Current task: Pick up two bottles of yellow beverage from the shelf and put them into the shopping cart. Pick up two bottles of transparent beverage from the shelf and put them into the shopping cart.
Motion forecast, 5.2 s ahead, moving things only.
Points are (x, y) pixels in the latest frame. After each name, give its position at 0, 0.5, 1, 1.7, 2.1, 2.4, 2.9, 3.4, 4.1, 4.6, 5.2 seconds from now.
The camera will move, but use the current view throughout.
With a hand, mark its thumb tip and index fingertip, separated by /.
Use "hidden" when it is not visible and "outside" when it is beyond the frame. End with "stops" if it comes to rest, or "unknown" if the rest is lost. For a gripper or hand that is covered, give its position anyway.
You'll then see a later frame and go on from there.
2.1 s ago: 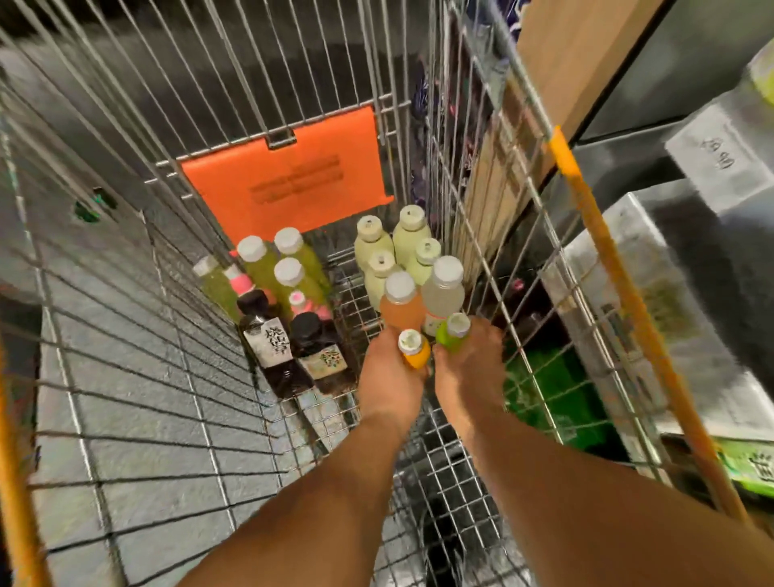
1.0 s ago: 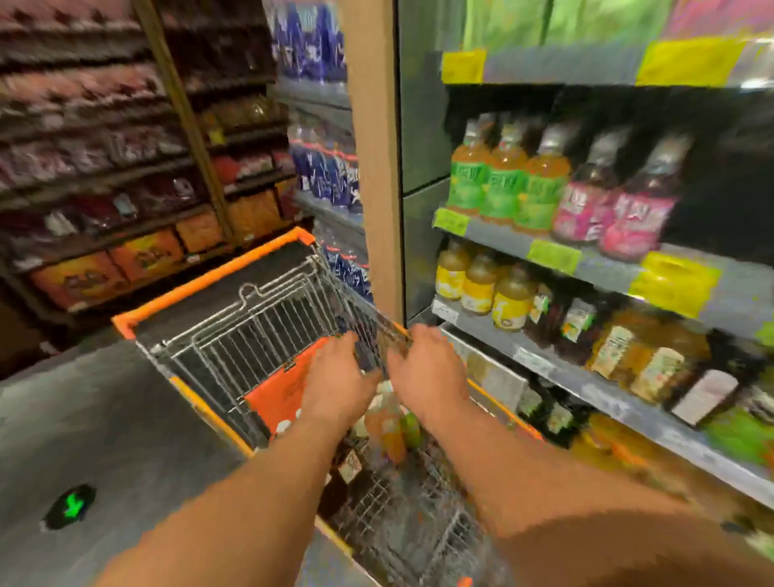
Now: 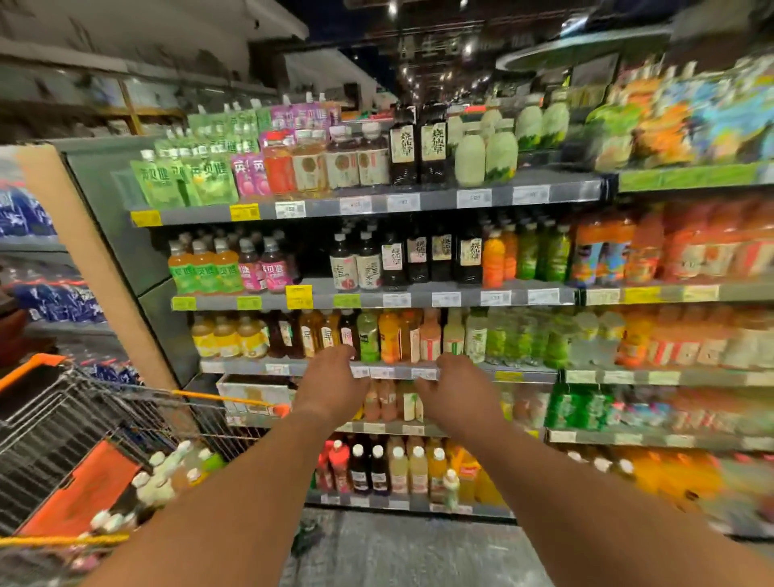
green drink bottle with orange cap: (368, 336) (368, 336) (368, 336) (370, 336) (364, 332) (358, 331) (308, 325) (160, 399) (159, 497) (155, 543) (143, 555)
orange juice bottle with orange cap: (389, 336) (389, 336) (389, 336) (385, 332) (384, 333) (381, 333) (333, 325) (193, 384) (179, 477) (176, 523) (165, 532)
left hand: (366, 374)/(351, 347) (359, 357)/(341, 341) (357, 332)/(346, 326) (373, 319)/(363, 325) (369, 330)/(361, 322) (364, 328)/(357, 318) (312, 301)/(303, 305) (161, 366)/(150, 373) (160, 476)/(152, 482) (153, 529)/(150, 528) (147, 535)/(140, 539)
right hand: (419, 375)/(434, 369) (390, 355)/(404, 348) (375, 332)/(386, 333) (377, 319)/(392, 324) (373, 330)/(386, 320) (372, 326)/(379, 317) (319, 297)/(327, 301) (169, 362)/(182, 360) (161, 467)/(168, 464) (162, 517)/(167, 516) (146, 525)/(151, 516)

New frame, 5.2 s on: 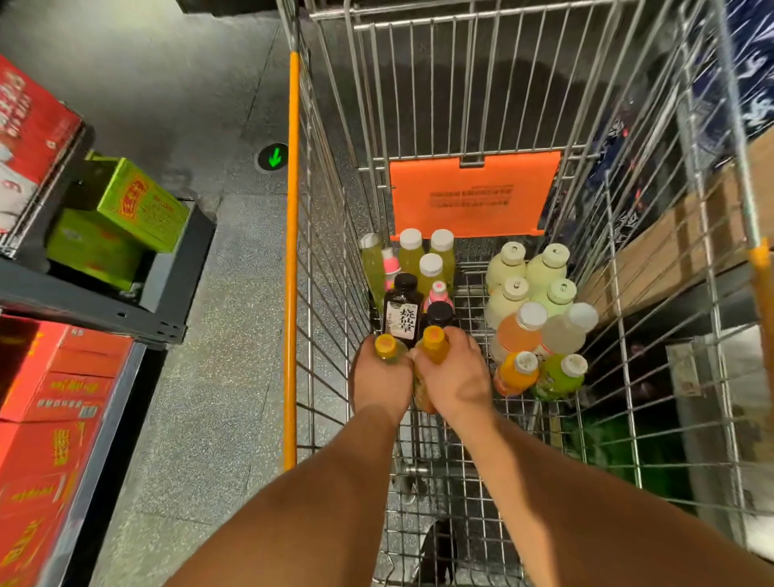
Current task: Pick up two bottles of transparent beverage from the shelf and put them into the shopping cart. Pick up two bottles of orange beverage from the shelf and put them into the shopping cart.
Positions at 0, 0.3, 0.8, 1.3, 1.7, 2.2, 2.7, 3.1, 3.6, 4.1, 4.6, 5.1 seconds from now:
left hand: (403, 356)/(398, 346) (401, 353)/(378, 330) (441, 328)/(410, 282) unknown
right hand: (414, 347)/(437, 337) (416, 344)/(436, 331) (454, 327)/(497, 307) unknown

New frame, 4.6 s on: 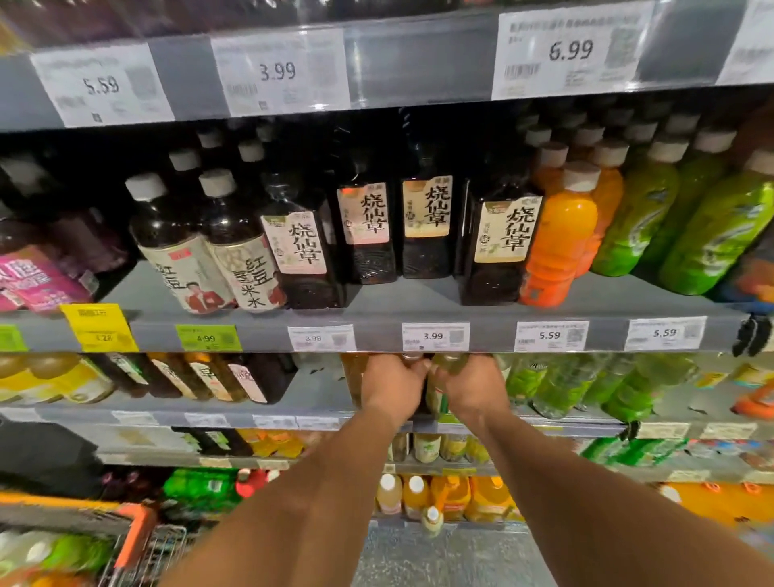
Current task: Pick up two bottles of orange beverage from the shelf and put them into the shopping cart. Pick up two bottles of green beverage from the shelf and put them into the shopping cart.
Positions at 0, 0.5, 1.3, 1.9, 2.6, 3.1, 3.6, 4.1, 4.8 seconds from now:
peach drink bottle with white cap: (409, 369) (401, 384) outside outside outside outside outside outside outside
pale yellow bottle with white cap: (444, 381) (447, 393) outside outside outside outside outside outside outside
left hand: (424, 360)/(411, 373) (421, 393)/(419, 375) outside outside outside outside outside outside outside
right hand: (432, 366)/(446, 365) (438, 396)/(447, 379) outside outside outside outside outside outside outside

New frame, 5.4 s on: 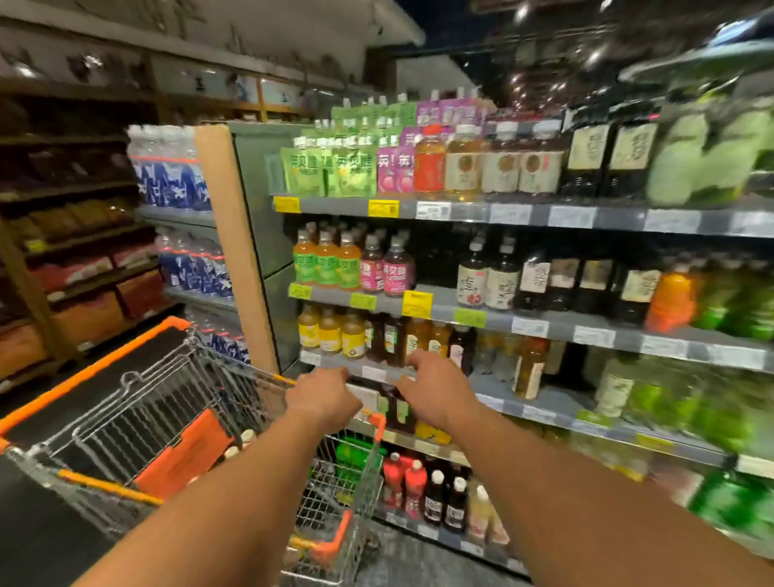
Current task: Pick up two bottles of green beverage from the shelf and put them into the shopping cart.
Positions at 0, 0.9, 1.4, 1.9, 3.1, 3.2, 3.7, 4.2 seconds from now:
left hand: (357, 400)/(349, 381) outside outside outside outside outside outside outside
right hand: (398, 374)/(404, 362) outside outside outside outside outside outside outside

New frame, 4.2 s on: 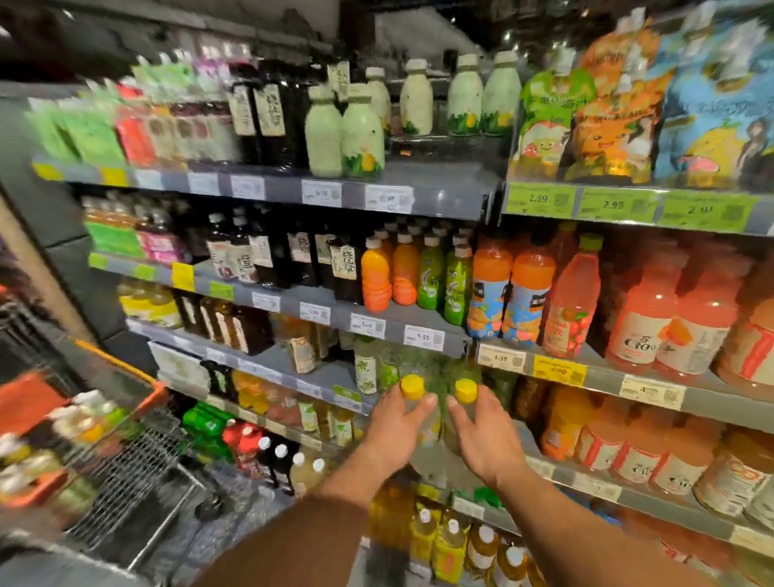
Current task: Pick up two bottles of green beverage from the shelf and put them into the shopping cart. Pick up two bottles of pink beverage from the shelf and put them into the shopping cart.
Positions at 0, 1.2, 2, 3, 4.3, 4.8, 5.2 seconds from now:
clear bottle with yellow cap: (418, 418) outside (77, 424) (88, 436) (90, 432) (73, 416) (39, 411)
clear bottle with yellow cap: (461, 421) (28, 383) (98, 407) (106, 413) (106, 414) (89, 400) (44, 390)
left hand: (431, 393)/(422, 390) outside (76, 405)/(75, 410) (96, 417)/(76, 431) (93, 421)/(89, 424) (75, 406)/(65, 407) (40, 392)/(21, 389)
right hand: (450, 397)/(460, 402) outside/(9, 359) (83, 401)/(93, 399) (98, 413)/(111, 395) (101, 414)/(109, 397) (80, 399)/(99, 381) (47, 382)/(73, 367)

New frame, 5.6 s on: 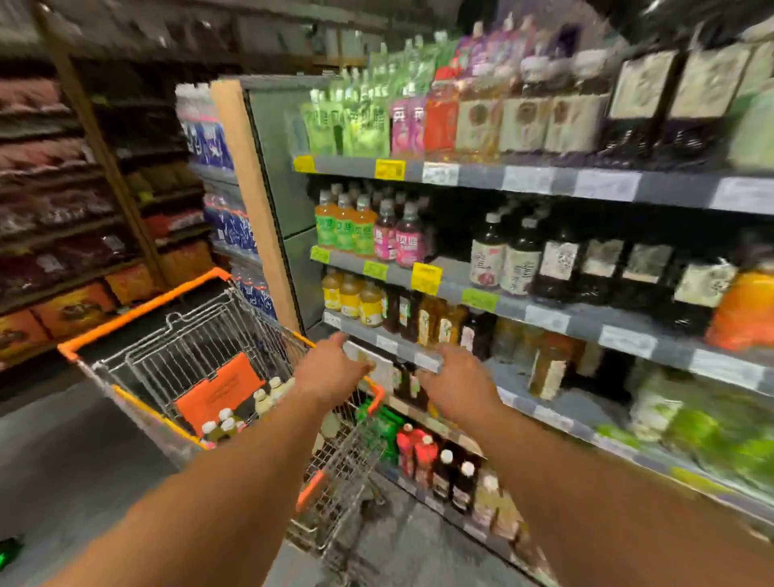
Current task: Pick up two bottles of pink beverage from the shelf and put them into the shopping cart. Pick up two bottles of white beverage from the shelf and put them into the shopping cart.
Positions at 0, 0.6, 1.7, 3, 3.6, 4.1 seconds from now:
left hand: (374, 359)/(348, 337) outside/(759, 546) unknown
right hand: (418, 368)/(433, 349) outside unknown

